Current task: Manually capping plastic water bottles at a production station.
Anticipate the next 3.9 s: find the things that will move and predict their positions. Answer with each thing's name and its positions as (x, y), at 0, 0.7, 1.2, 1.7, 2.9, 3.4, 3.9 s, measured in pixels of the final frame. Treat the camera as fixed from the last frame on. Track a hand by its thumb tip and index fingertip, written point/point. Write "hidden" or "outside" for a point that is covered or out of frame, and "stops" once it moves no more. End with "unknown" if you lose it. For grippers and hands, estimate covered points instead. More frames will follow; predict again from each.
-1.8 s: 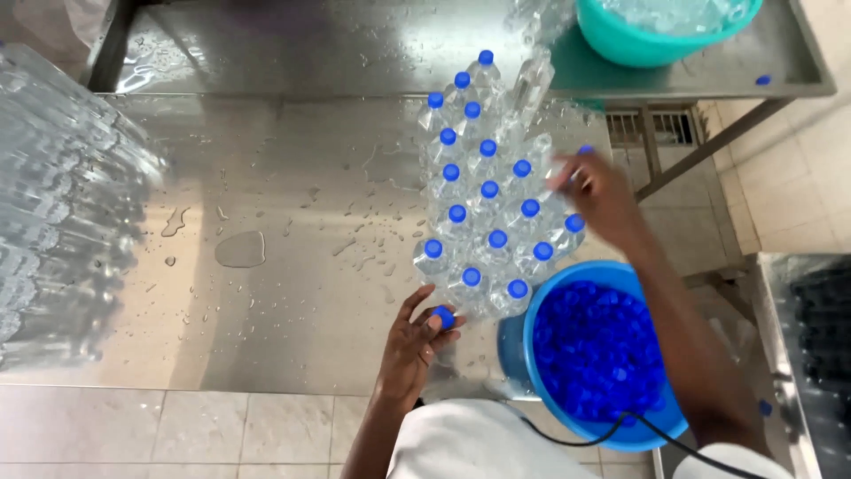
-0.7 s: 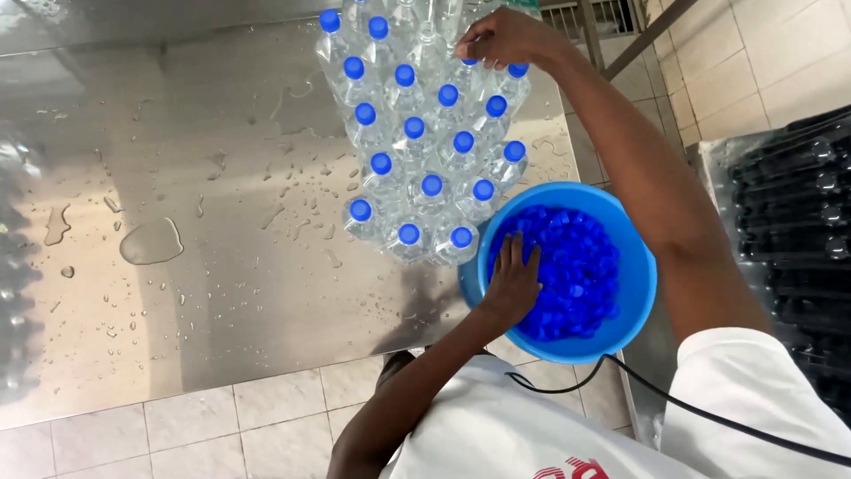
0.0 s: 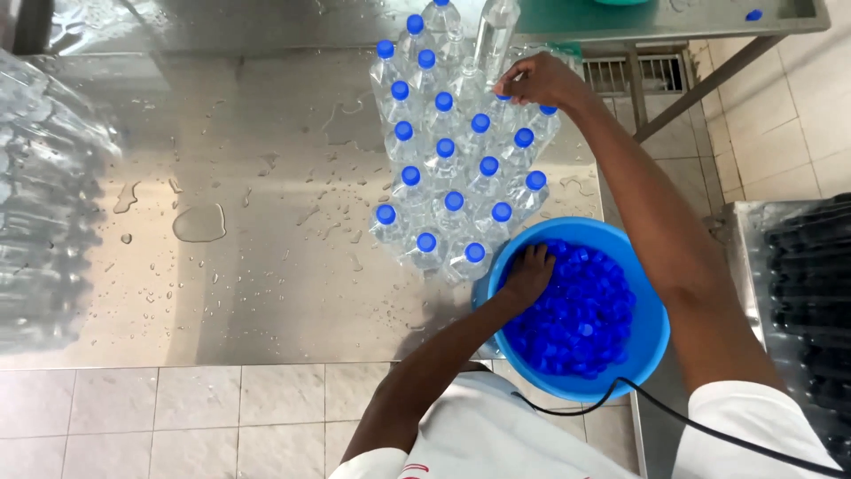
blue bottle cap: hidden (484, 274) (483, 69) (478, 82) (432, 64) stops
blue bottle cap: hidden (480, 287) (351, 299) (313, 280) (465, 32) (472, 35) (478, 37)
blue bottle cap: hidden (481, 297) (357, 323) (317, 308) (311, 247) (314, 242) (317, 238)
left hand: (546, 263)/(550, 254) (469, 255)/(492, 250) (345, 292)/(352, 281) (304, 282)/(315, 275) (320, 247)/(305, 224) (297, 280)/(286, 272) (296, 236)/(302, 241)
right hand: (491, 87)/(501, 88) (488, 292)/(476, 256) (472, 80)/(479, 63) (468, 73)/(474, 79) (451, 46)/(465, 36) unknown

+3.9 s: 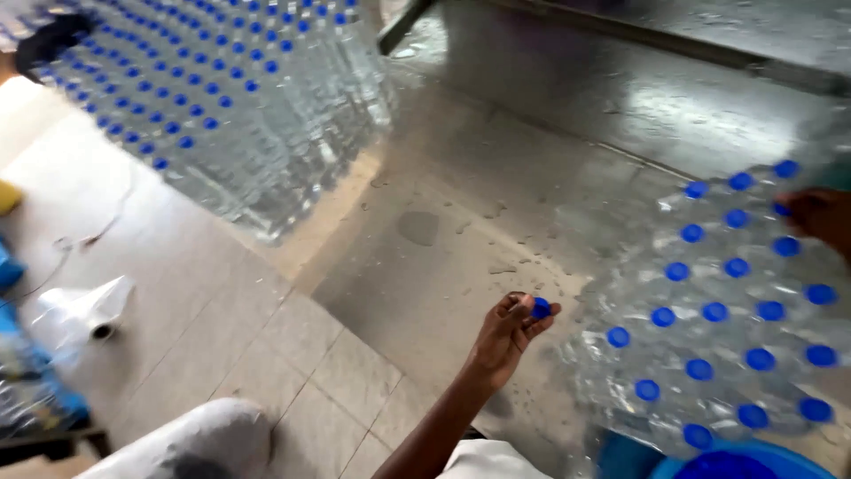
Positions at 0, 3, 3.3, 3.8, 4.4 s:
clear water bottle with blue cap: (594, 347) (470, 313) (426, 286) (379, 289) (378, 282)
blue bottle cap: (782, 209) (798, 218) stops
left hand: (525, 297)/(524, 302) (472, 308)/(490, 305) (427, 299)/(452, 294) (363, 306)/(403, 301) (364, 303)/(394, 276)
right hand: (787, 193)/(781, 193) outside/(803, 460) (478, 302)/(477, 276) (432, 281)/(431, 264) (434, 268)/(444, 247)

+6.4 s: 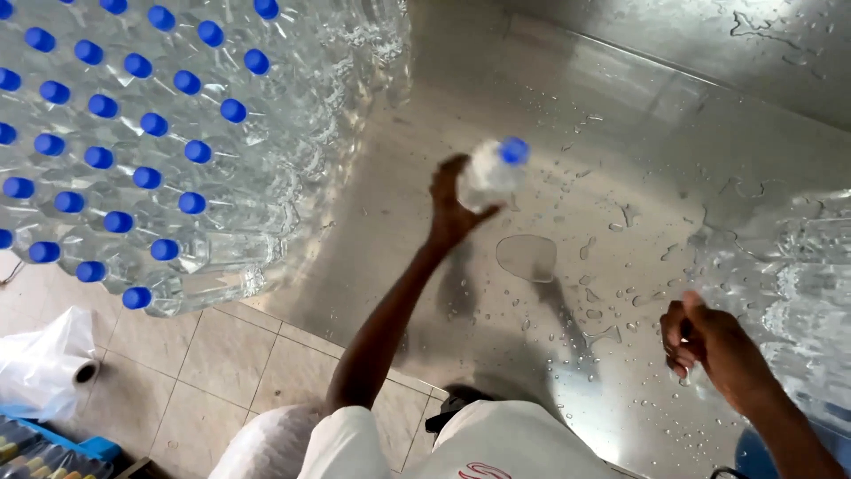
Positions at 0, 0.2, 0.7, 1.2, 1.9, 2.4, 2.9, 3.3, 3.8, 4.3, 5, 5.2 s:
clear water bottle with blue cap: (489, 177) (396, 91) (352, 48) hidden hidden hidden hidden hidden hidden hidden hidden hidden
clear water bottle with blue cap: outside outside outside outside (786, 336) (589, 363) (512, 335) (534, 349) (547, 411) (545, 411) (559, 334) (547, 300)
left hand: (503, 209)/(471, 163) (429, 106)/(374, 86) (380, 72)/(337, 95) (386, 150)/(388, 133) (580, 351)/(559, 306) (596, 417)/(600, 342) (540, 343)/(526, 335) (568, 374)/(556, 344) (529, 448)/(573, 415) (521, 435)/(552, 397) (551, 344)/(573, 323) (536, 313)/(557, 276)
right hand: (688, 299)/(675, 353) (630, 340)/(625, 372) (608, 360)/(600, 380) (725, 388)/(722, 385) (839, 321)/outside (678, 356)/(671, 334) (653, 364)/(642, 350) (643, 374)/(638, 348) (647, 425)/(645, 400) (638, 445)/(639, 397) (624, 348)/(645, 367) (648, 320)/(661, 373)

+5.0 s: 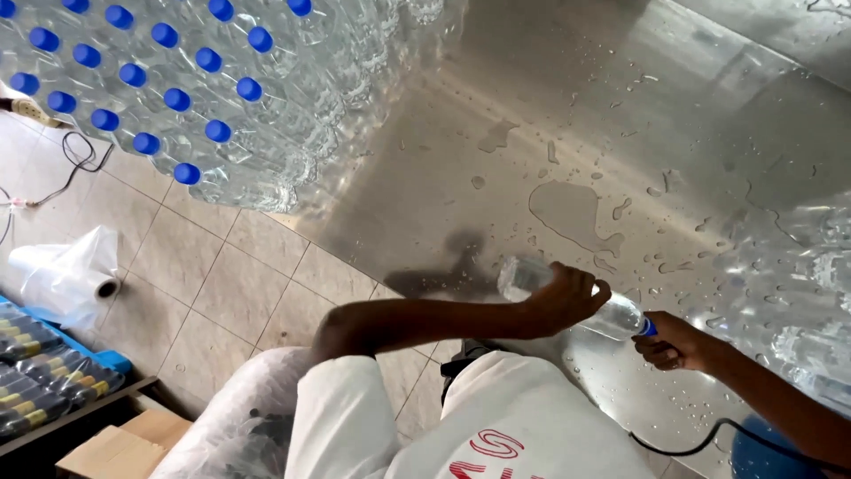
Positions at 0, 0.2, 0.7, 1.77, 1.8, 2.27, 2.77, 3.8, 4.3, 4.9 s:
clear water bottle with blue cap: (574, 298) (569, 261) (415, 30) hidden hidden hidden hidden hidden hidden hidden
clear water bottle with blue cap: outside outside outside outside outside outside (626, 298) (623, 324) (603, 328) (581, 355)
left hand: (567, 303)/(593, 282) (556, 271)/(584, 233) (452, 51)/(387, 39) (472, 159)/(445, 143) (478, 173)/(452, 157) (543, 279)/(533, 258) (622, 353)/(646, 258) (599, 352)/(628, 290) (586, 372)/(618, 302) (545, 372)/(602, 342)
right hand: (638, 319)/(657, 337) (672, 282)/(676, 336) (666, 298)/(660, 337) outside outside outside (698, 280)/(702, 274) unknown

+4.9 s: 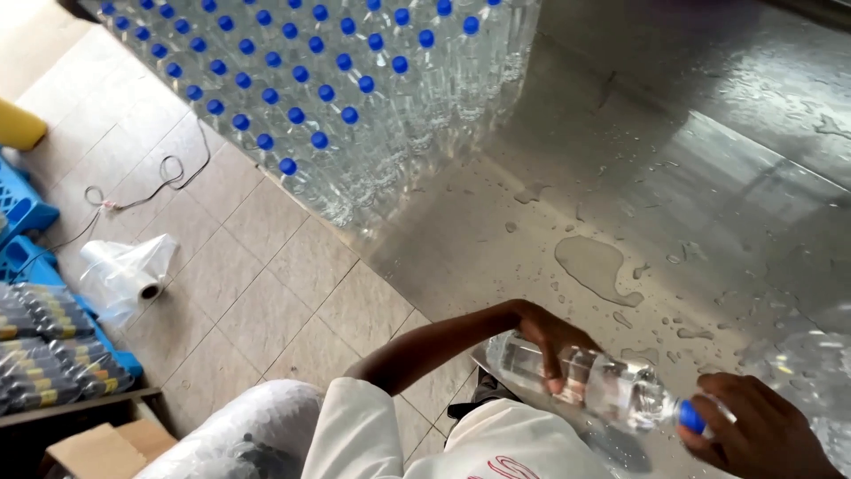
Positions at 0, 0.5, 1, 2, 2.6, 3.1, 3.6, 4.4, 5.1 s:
clear water bottle with blue cap: (592, 382) (583, 350) (522, 187) hidden hidden hidden hidden hidden hidden
clear water bottle with blue cap: hidden hidden hidden outside outside (689, 367) (596, 344) (588, 347) (562, 379)
left hand: (555, 387)/(613, 374) (585, 372)/(611, 330) (541, 210)/(514, 163) (458, 163)/(459, 169) (622, 341)/(605, 316) (657, 401)/(668, 349) (614, 361)/(595, 344) (565, 373)/(601, 349) (536, 380)/(575, 378)
right hand: (681, 426)/(696, 401) (676, 340)/(666, 370) (709, 325)/(690, 369) (794, 366)/(803, 371) outside (745, 338)/(745, 330) (685, 387)/(683, 374) (674, 367)/(674, 344) (652, 415)/(660, 396)

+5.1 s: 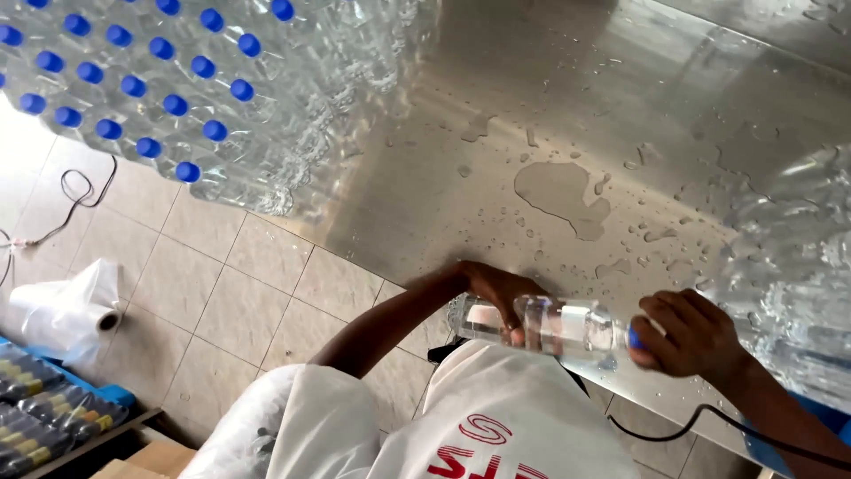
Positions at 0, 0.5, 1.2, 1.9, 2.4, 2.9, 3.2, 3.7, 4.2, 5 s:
clear water bottle with blue cap: (545, 329) (540, 297) (443, 156) (351, 87) hidden hidden hidden hidden hidden hidden
clear water bottle with blue cap: outside outside outside outside outside (768, 313) (686, 310) (516, 311) (449, 328) (448, 335)
left hand: (520, 335)/(557, 317) (540, 317)/(559, 298) (471, 178)/(429, 140) (392, 104)/(366, 111) (467, 92)/(451, 59) (596, 290)/(599, 245) (651, 338)/(690, 256) (503, 342)/(521, 284) (451, 359)/(467, 311) (456, 372)/(465, 311)
right hand: (636, 345)/(641, 322) (639, 267)/(642, 301) (653, 250)/(651, 291) (631, 323)/(624, 347) (850, 307)/outside (843, 302)/outside (740, 325)/(756, 318) (620, 249)/(605, 223) (534, 181)/(558, 152) (399, 186)/(408, 148)

